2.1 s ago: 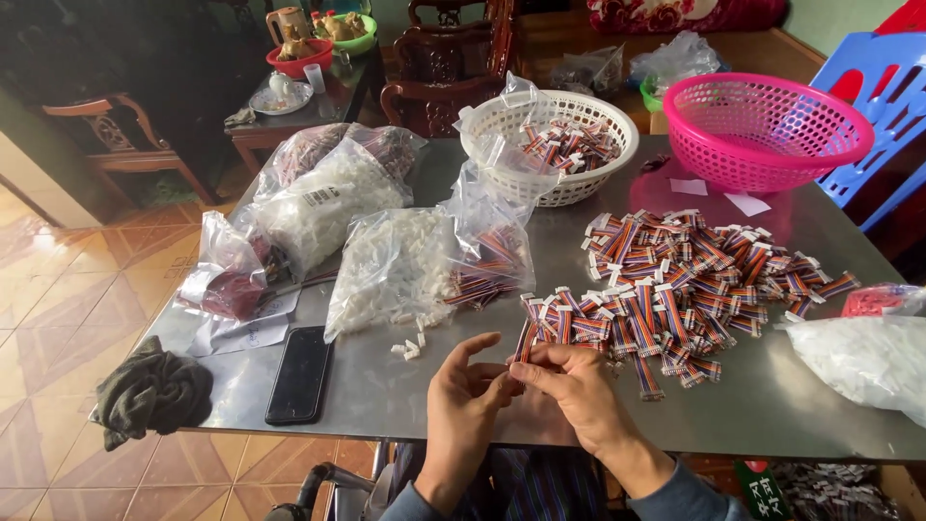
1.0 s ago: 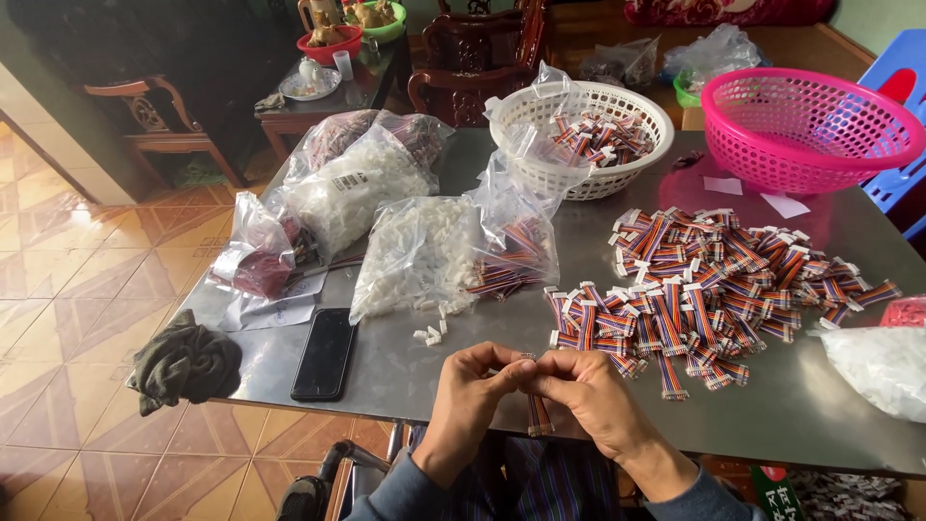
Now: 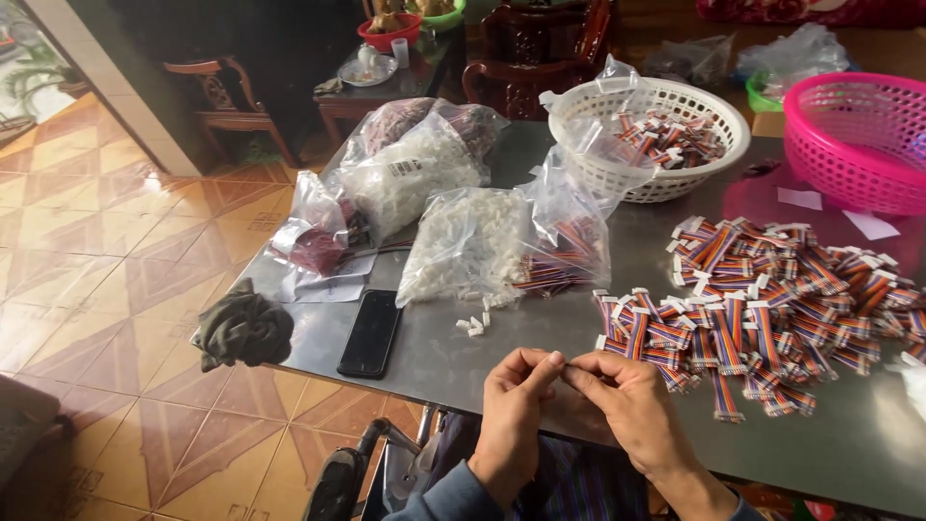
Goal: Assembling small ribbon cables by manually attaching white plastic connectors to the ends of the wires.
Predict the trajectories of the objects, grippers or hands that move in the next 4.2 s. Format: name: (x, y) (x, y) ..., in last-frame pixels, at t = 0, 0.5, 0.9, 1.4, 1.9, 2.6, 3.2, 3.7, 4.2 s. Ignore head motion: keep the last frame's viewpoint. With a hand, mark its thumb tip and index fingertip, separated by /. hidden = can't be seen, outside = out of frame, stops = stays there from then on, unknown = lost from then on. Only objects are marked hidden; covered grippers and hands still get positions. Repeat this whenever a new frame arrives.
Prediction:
multicolored ribbon cable: (566, 370) (585, 363) (588, 362) (586, 362) (587, 361) (586, 372) (584, 370) (583, 365) (583, 362)
small white plastic connector: hidden hidden (538, 345) (566, 352) (569, 354) (571, 362) (569, 365) (570, 360) (570, 356)
left hand: (561, 355)/(553, 371) (480, 333)/(476, 334) (536, 344)/(540, 348) (562, 347)/(569, 344) (564, 350)/(573, 347) (567, 356)/(576, 353) (566, 365)/(576, 356) (564, 361)/(572, 356) (563, 356)/(574, 353)
right hand: (564, 371)/(555, 379) (583, 363)/(581, 373) (584, 363)/(587, 380) (585, 367)/(582, 377) (584, 365)/(585, 379) (583, 370)/(592, 400) (586, 372)/(592, 394) (578, 369)/(573, 379) (578, 367)/(589, 390)

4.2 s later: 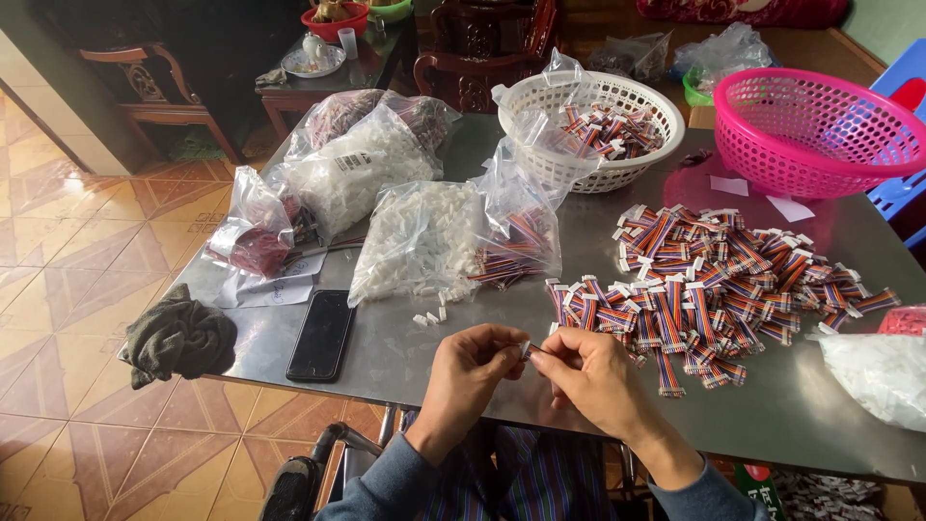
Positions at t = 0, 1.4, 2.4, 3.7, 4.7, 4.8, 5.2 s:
multicolored ribbon cable: (538, 352) (534, 356) (527, 368) (596, 316) hidden hidden hidden
small white plastic connector: (525, 347) (522, 347) (520, 352) (586, 307) hidden hidden hidden
left hand: (519, 347)/(530, 344) (518, 339)/(525, 337) (513, 340)/(503, 366) (476, 271)/(476, 278) (531, 362)/(509, 335) stops
right hand: (533, 358)/(545, 379) (529, 359)/(525, 379) (522, 355)/(523, 377) (586, 318)/(600, 331) (526, 354)/(527, 363) (522, 360)/(521, 365) (521, 359)/(518, 365)

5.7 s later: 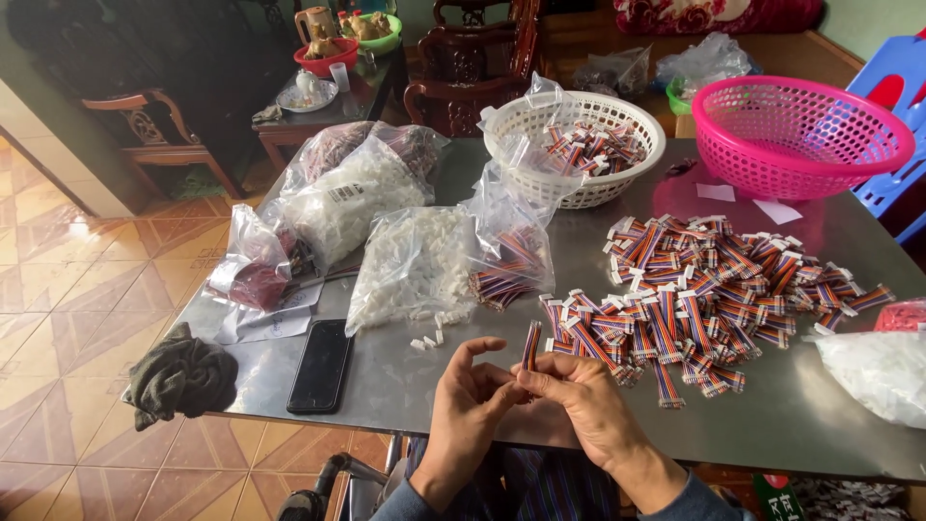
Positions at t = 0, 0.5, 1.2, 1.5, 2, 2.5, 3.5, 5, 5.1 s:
multicolored ribbon cable: (530, 353) (535, 382) (541, 409) (541, 408) (548, 410) (518, 373) (543, 358) (537, 375) (536, 375)
small white plastic connector: hidden hidden hidden hidden hidden hidden (496, 345) (525, 367) (524, 370)
left hand: (526, 382)/(504, 346) (526, 407)/(517, 372) (535, 380)/(527, 383) (535, 374)/(527, 384) (539, 375)/(527, 381) (511, 361)/(507, 377) (502, 349)/(503, 338) (520, 364)/(531, 357) (516, 367)/(531, 356)
right hand: (519, 376)/(514, 378) (530, 369)/(531, 371) (524, 394)/(522, 404) (528, 390)/(533, 405) (528, 388)/(551, 406) (514, 375)/(511, 389) (541, 359)/(553, 382) (537, 372)/(545, 396) (535, 373)/(543, 396)

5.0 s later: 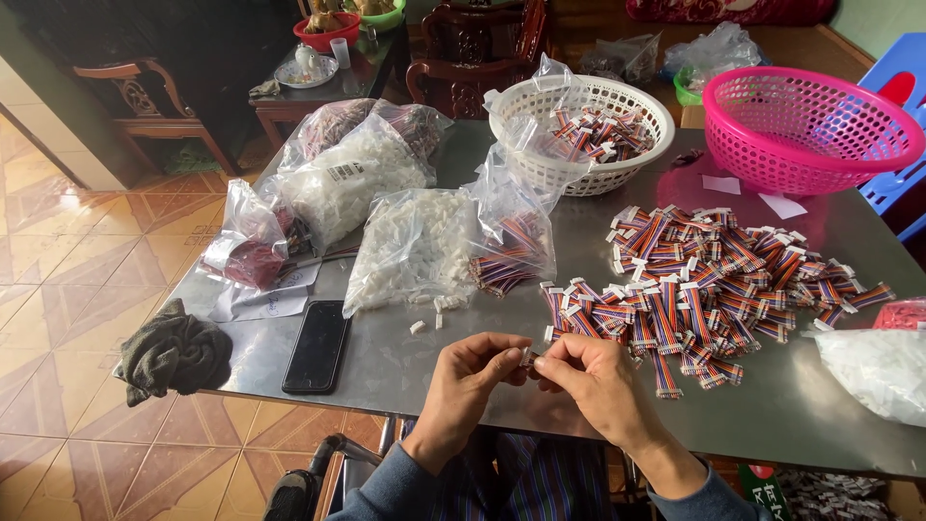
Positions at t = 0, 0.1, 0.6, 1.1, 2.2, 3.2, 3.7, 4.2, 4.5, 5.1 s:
left hand: (521, 352)/(531, 345) (517, 354)/(531, 344) (518, 359)/(527, 350) (516, 354)/(526, 351) (523, 349)/(531, 345) (524, 351)/(523, 369) stops
right hand: (537, 361)/(544, 384) (535, 362)/(542, 384) (533, 366)/(538, 381) (532, 364)/(529, 373) (532, 361)/(530, 372) (527, 363)/(530, 383) (521, 370)/(524, 376) (520, 370)/(524, 384) (523, 364)/(524, 379) (527, 356)/(533, 386)

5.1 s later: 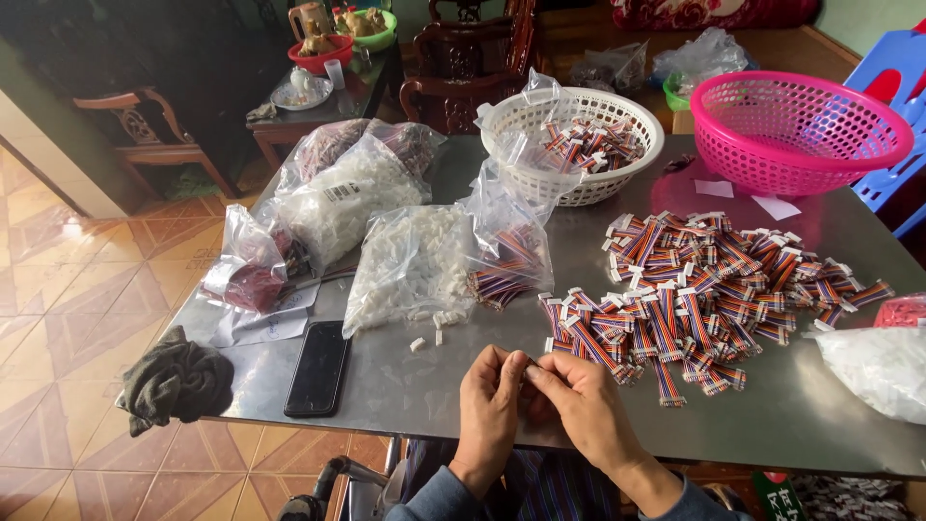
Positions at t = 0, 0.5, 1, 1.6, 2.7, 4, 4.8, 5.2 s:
multicolored ribbon cable: (528, 369) (588, 330) (577, 345) hidden hidden hidden hidden hidden
multicolored ribbon cable: hidden hidden (506, 306) (539, 370) (537, 375) (543, 419) (532, 368) (537, 366)
small white plastic connector: (417, 343) (417, 343) (417, 343) (417, 343) (417, 343) (417, 343) (417, 343) (458, 361)
left hand: (521, 352)/(515, 383) (477, 282)/(478, 296) (506, 322)/(491, 320) (540, 403)/(524, 389) (535, 393)/(534, 405) (536, 378)/(524, 383) (441, 351)/(426, 334) (455, 361)/(461, 356)
right hand: (526, 370)/(534, 400) (582, 336)/(594, 351) (559, 358)/(564, 333) (532, 358)/(559, 384) (532, 366)/(535, 372) (523, 395)/(534, 412) (528, 369)/(525, 381) (533, 369)/(541, 386)

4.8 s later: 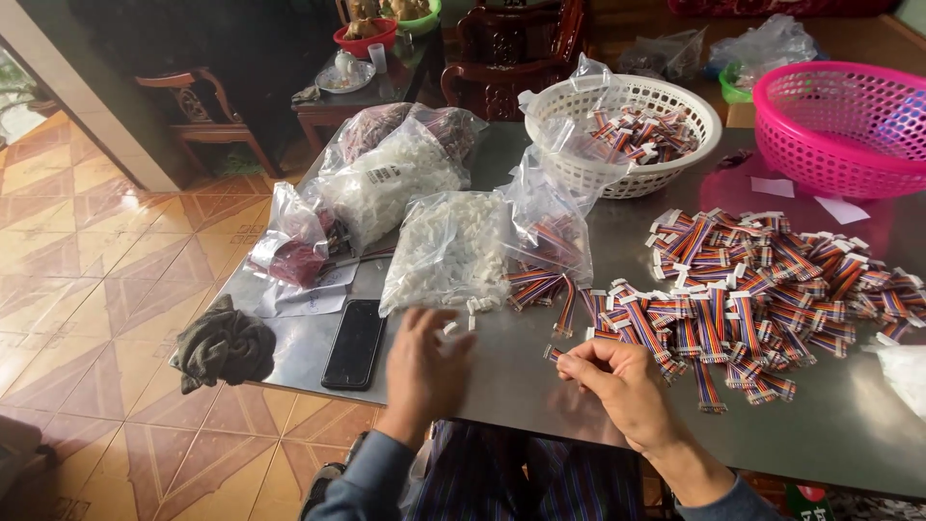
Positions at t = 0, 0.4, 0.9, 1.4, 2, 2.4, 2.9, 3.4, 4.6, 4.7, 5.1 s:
small white plastic connector: (450, 327) (491, 347) (546, 349) (551, 353) (554, 361) (560, 364) (554, 363) (553, 359) (551, 356) hidden hidden
left hand: (473, 336)/(459, 319) (487, 347)/(494, 343) (541, 347)/(548, 339) (545, 350)/(557, 338) (551, 355)/(564, 348) (556, 366)/(565, 351) (548, 360)/(557, 353) (547, 356)/(560, 349) (547, 345)/(554, 362) (549, 350)/(550, 366) (544, 346)/(545, 370)
right hand: (561, 361)/(557, 372) (567, 361)/(573, 379) (569, 363)/(565, 372) (566, 366)/(568, 378) (570, 366)/(572, 386) (568, 367)/(569, 384) (566, 366)/(565, 381) (563, 369)/(564, 385) (557, 365)/(554, 384) (554, 366)/(556, 387) (554, 367)/(547, 388)

